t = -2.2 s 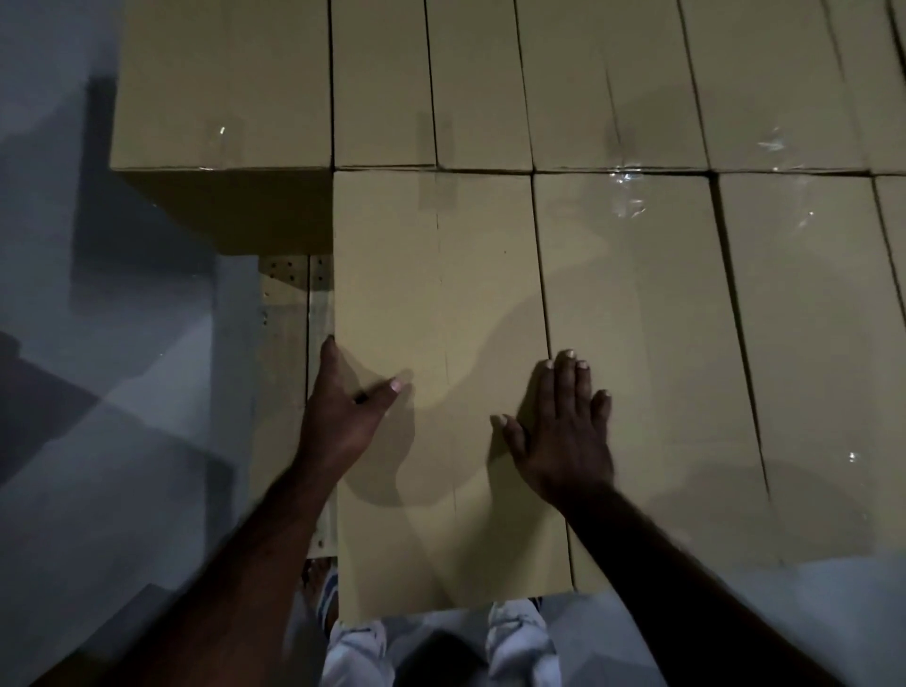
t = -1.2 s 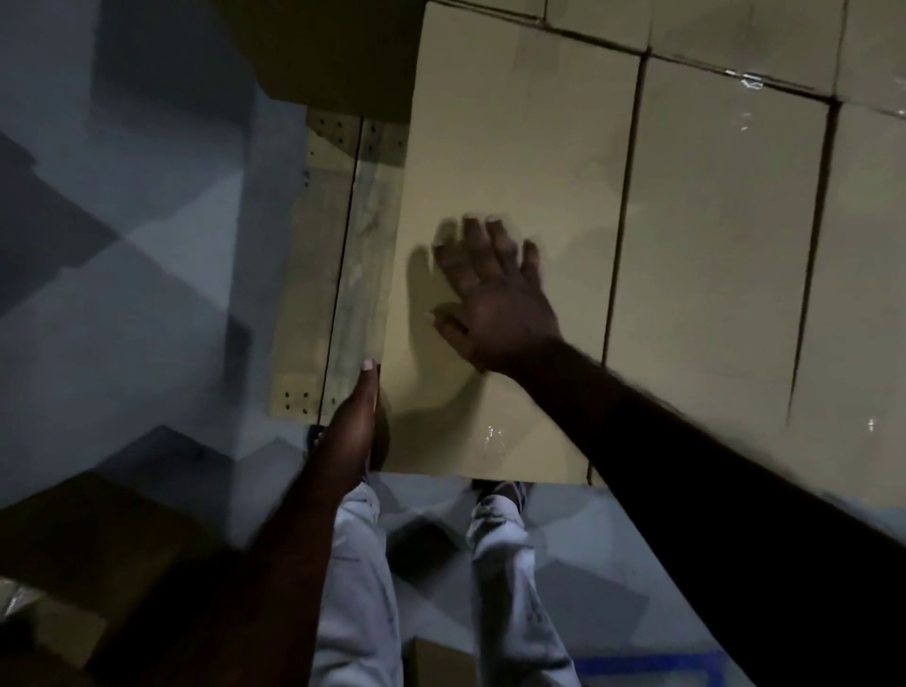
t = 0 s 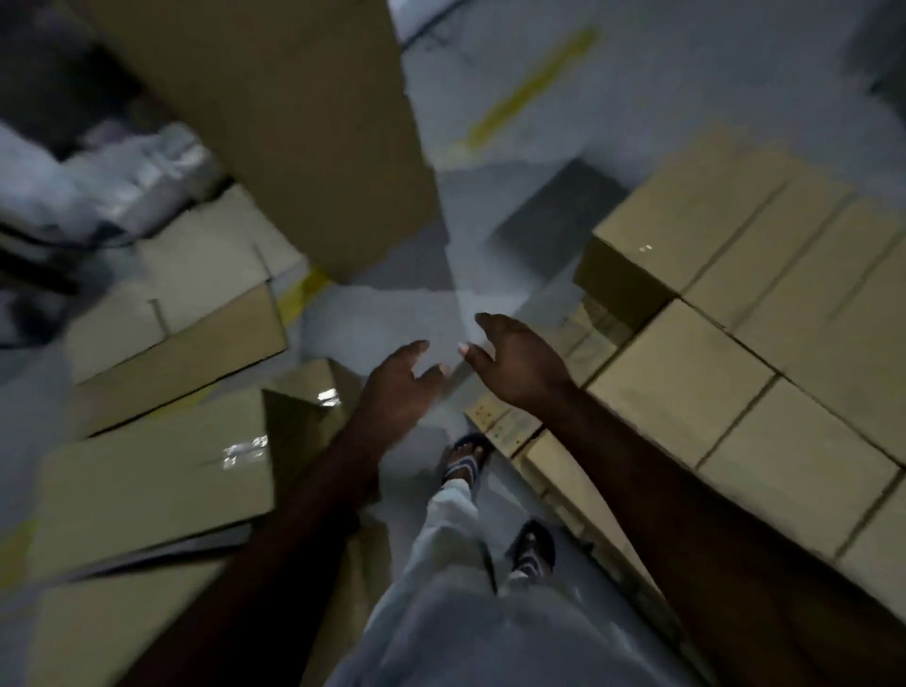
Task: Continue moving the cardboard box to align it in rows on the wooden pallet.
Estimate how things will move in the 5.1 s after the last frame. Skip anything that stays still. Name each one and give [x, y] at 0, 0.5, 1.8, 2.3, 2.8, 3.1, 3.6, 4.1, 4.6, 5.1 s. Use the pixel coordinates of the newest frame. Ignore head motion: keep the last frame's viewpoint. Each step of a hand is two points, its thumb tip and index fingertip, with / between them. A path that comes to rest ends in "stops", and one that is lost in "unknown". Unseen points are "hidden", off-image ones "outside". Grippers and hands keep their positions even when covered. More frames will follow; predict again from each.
taped cardboard box: [170, 475] [170, 475] [145, 484] [140, 472] [56, 443] [21, 387] [115, 314] [345, 248] [523, 208] [545, 213]
left hand: [444, 363]/[425, 343] [204, 453]/[190, 445] [147, 516]/[133, 555] [149, 496]/[119, 551] [45, 467]/outside outside [48, 312]/outside [294, 233]/[217, 188] [493, 154]/[430, 88] [535, 174]/[507, 104]
right hand: [462, 343]/[481, 316] [195, 386]/[216, 331] [158, 472]/[135, 438] [151, 464]/[129, 420] [43, 437]/[38, 370] [1, 375]/[24, 293] [83, 281]/[152, 198] [334, 210]/[428, 139] [550, 160]/[653, 133] [568, 187]/[652, 201]

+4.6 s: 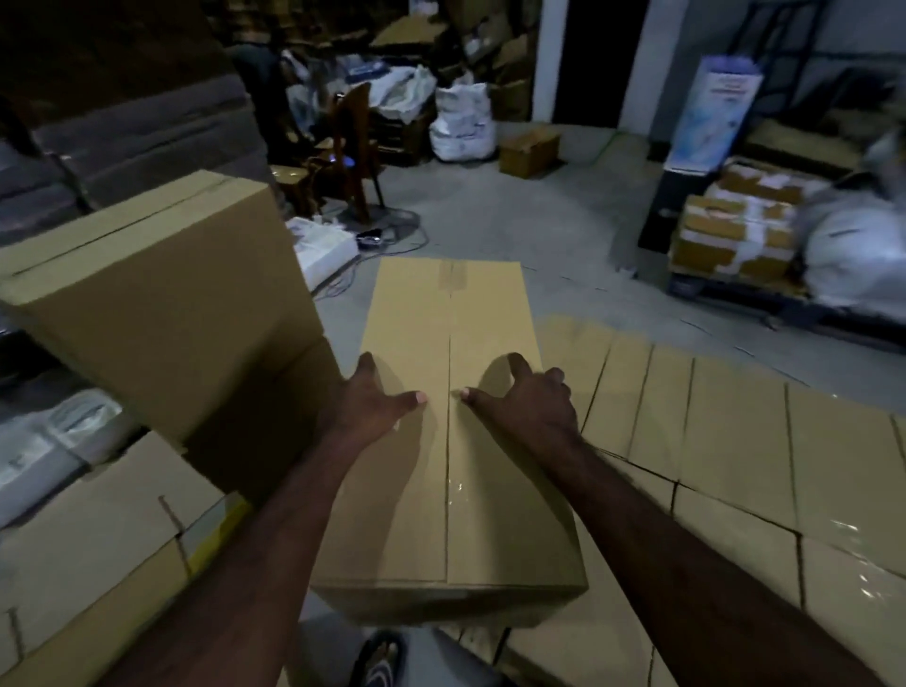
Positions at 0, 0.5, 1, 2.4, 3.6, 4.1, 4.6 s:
taped cardboard box: [449, 418] [462, 413] [485, 463] [497, 504] [502, 465] [504, 473] [499, 487]
left hand: [422, 389]/[369, 355] [448, 389]/[416, 347] [466, 455]/[437, 425] [476, 501]/[466, 477] [504, 407]/[500, 407] [504, 407]/[501, 408] [477, 397]/[490, 413]
right hand: [459, 389]/[513, 358] [473, 395]/[529, 391] [492, 460]/[539, 455] [515, 515]/[554, 520] [498, 419]/[528, 409] [502, 416]/[521, 406] [486, 415]/[500, 402]

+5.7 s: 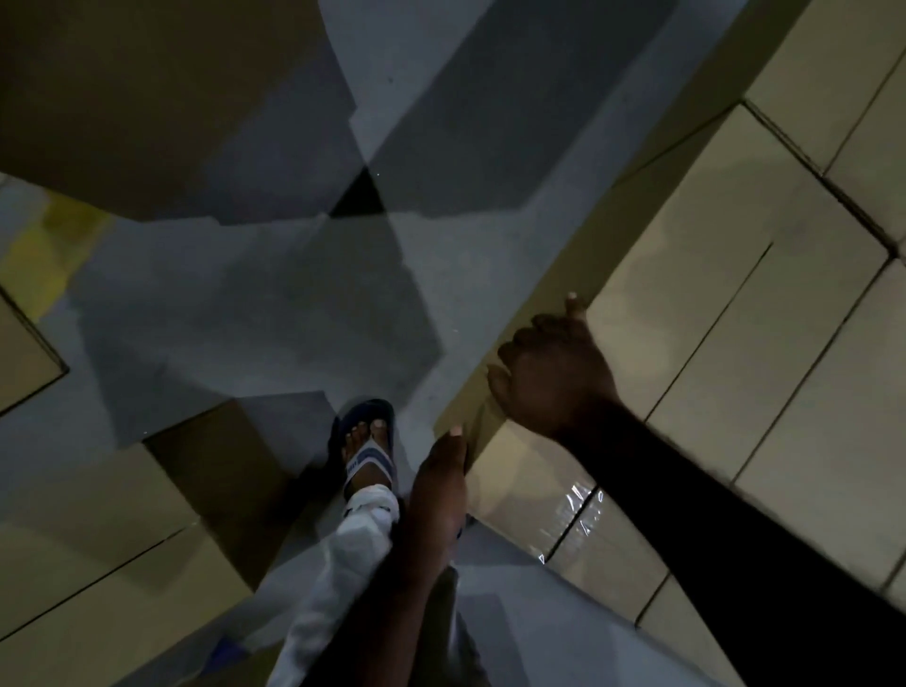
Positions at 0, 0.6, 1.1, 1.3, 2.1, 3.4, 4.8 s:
taped cardboard box: [687, 361] [676, 365] [650, 342] stops
left hand: [473, 426]/[468, 437] [552, 321]/[572, 347] [758, 446]/[741, 388] [731, 450]/[744, 406] [717, 601]/[754, 567] outside/[804, 679] outside
right hand: [496, 367]/[526, 369] [572, 349]/[583, 312] [698, 470]/[743, 449] [717, 478]/[744, 456] [676, 643]/[636, 583] outside outside

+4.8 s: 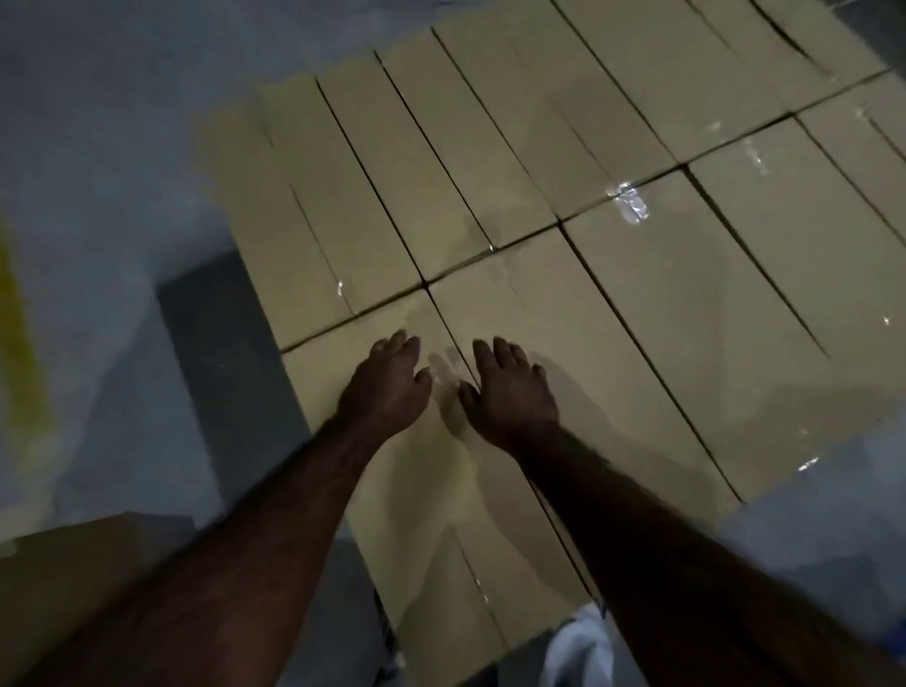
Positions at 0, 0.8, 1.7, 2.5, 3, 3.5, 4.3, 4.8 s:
taped cardboard box: [304, 212] [304, 212] [304, 212] [299, 225] [305, 221] [301, 219] [305, 231] [303, 205]
taped cardboard box: [432, 149] [432, 149] [432, 149] [449, 182] [444, 176] stops
left hand: [428, 367]/[412, 334] [364, 272]/[368, 227] [323, 65]/[312, 62] [338, 92]/[334, 103] [338, 88]/[334, 104] [335, 87]/[321, 103] [335, 98]/[329, 114] [386, 27]/[383, 50]
right hand: [459, 380]/[478, 339] [372, 283]/[412, 244] [320, 165]/[371, 135] [319, 175]/[378, 142] [320, 178]/[377, 142] [325, 159]/[373, 123] [325, 166]/[377, 133] [380, 108]/[409, 109]

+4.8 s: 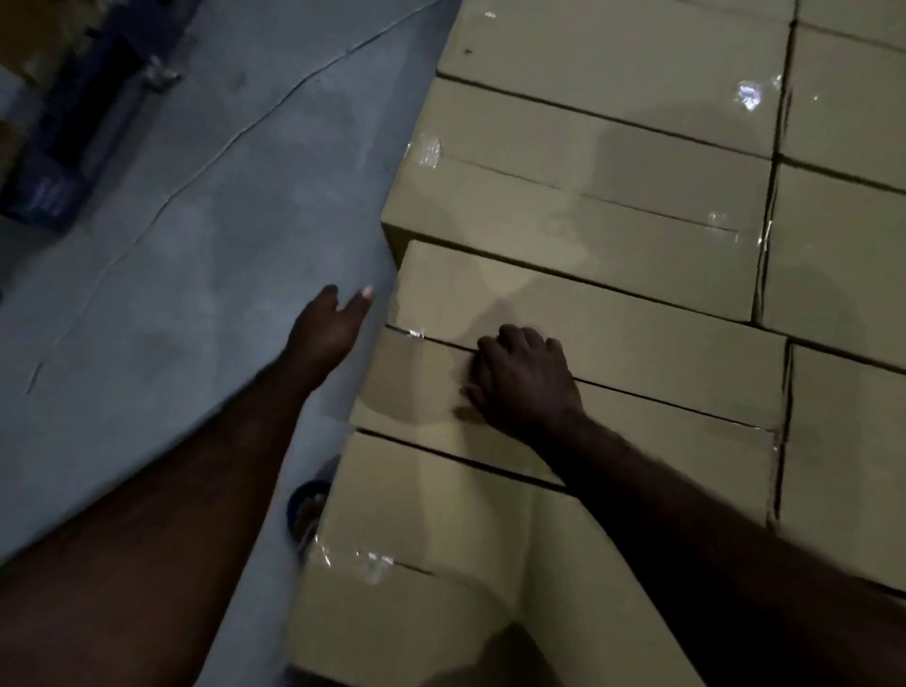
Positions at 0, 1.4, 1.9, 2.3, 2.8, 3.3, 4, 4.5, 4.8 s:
taped cardboard box: [587, 195] [615, 214] [667, 224] stops
taped cardboard box: [616, 64] [616, 64] [616, 64] [616, 64] [608, 43] [631, 55] [643, 66] stops
left hand: [370, 286]/[360, 300] [420, 231]/[421, 254] [422, 189]/[422, 219] [450, 44]/[429, 67] [469, 60]/[458, 64] [488, 65]/[478, 73] [489, 58]/[480, 74] outside outside
right hand: [465, 389]/[485, 352] [461, 315]/[510, 245] [459, 281]/[502, 227] [479, 125]/[523, 90] [491, 72]/[526, 47] [495, 88]/[539, 50] [499, 83]/[544, 58] outside outside

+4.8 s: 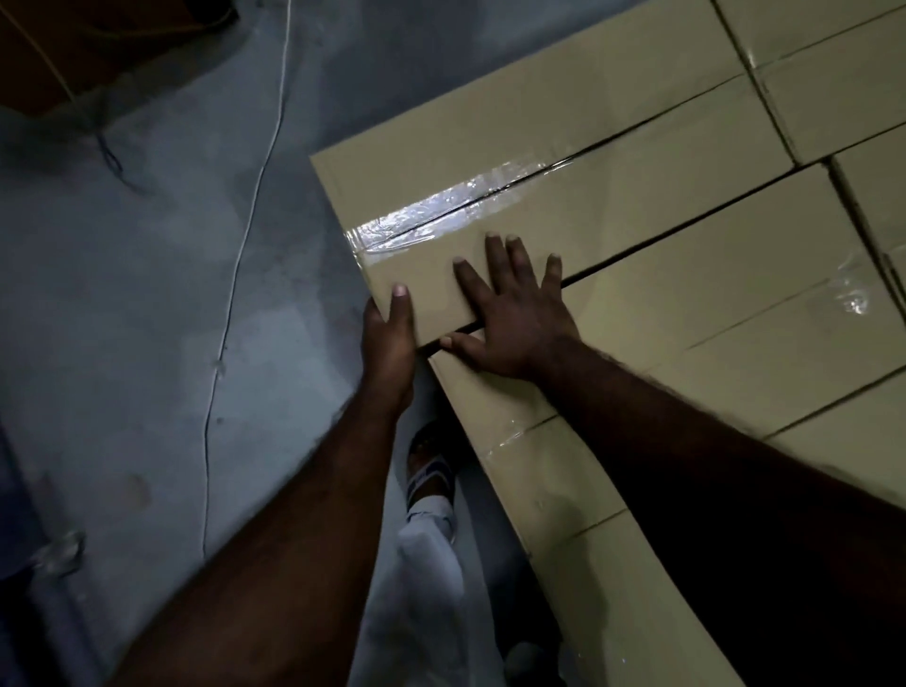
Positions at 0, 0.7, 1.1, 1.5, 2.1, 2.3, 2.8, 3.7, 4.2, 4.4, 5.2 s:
left hand: [404, 280]/[402, 287] [423, 283]/[410, 281] [420, 290]/[392, 299] [520, 360]/[477, 317] [746, 602]/[695, 521] [788, 669]/[736, 574] outside outside outside outside outside
right hand: [444, 335]/[463, 254] [461, 335]/[487, 254] [464, 337]/[491, 265] [562, 413]/[589, 347] [743, 619]/[751, 570] [801, 668]/[804, 596] outside outside outside outside outside

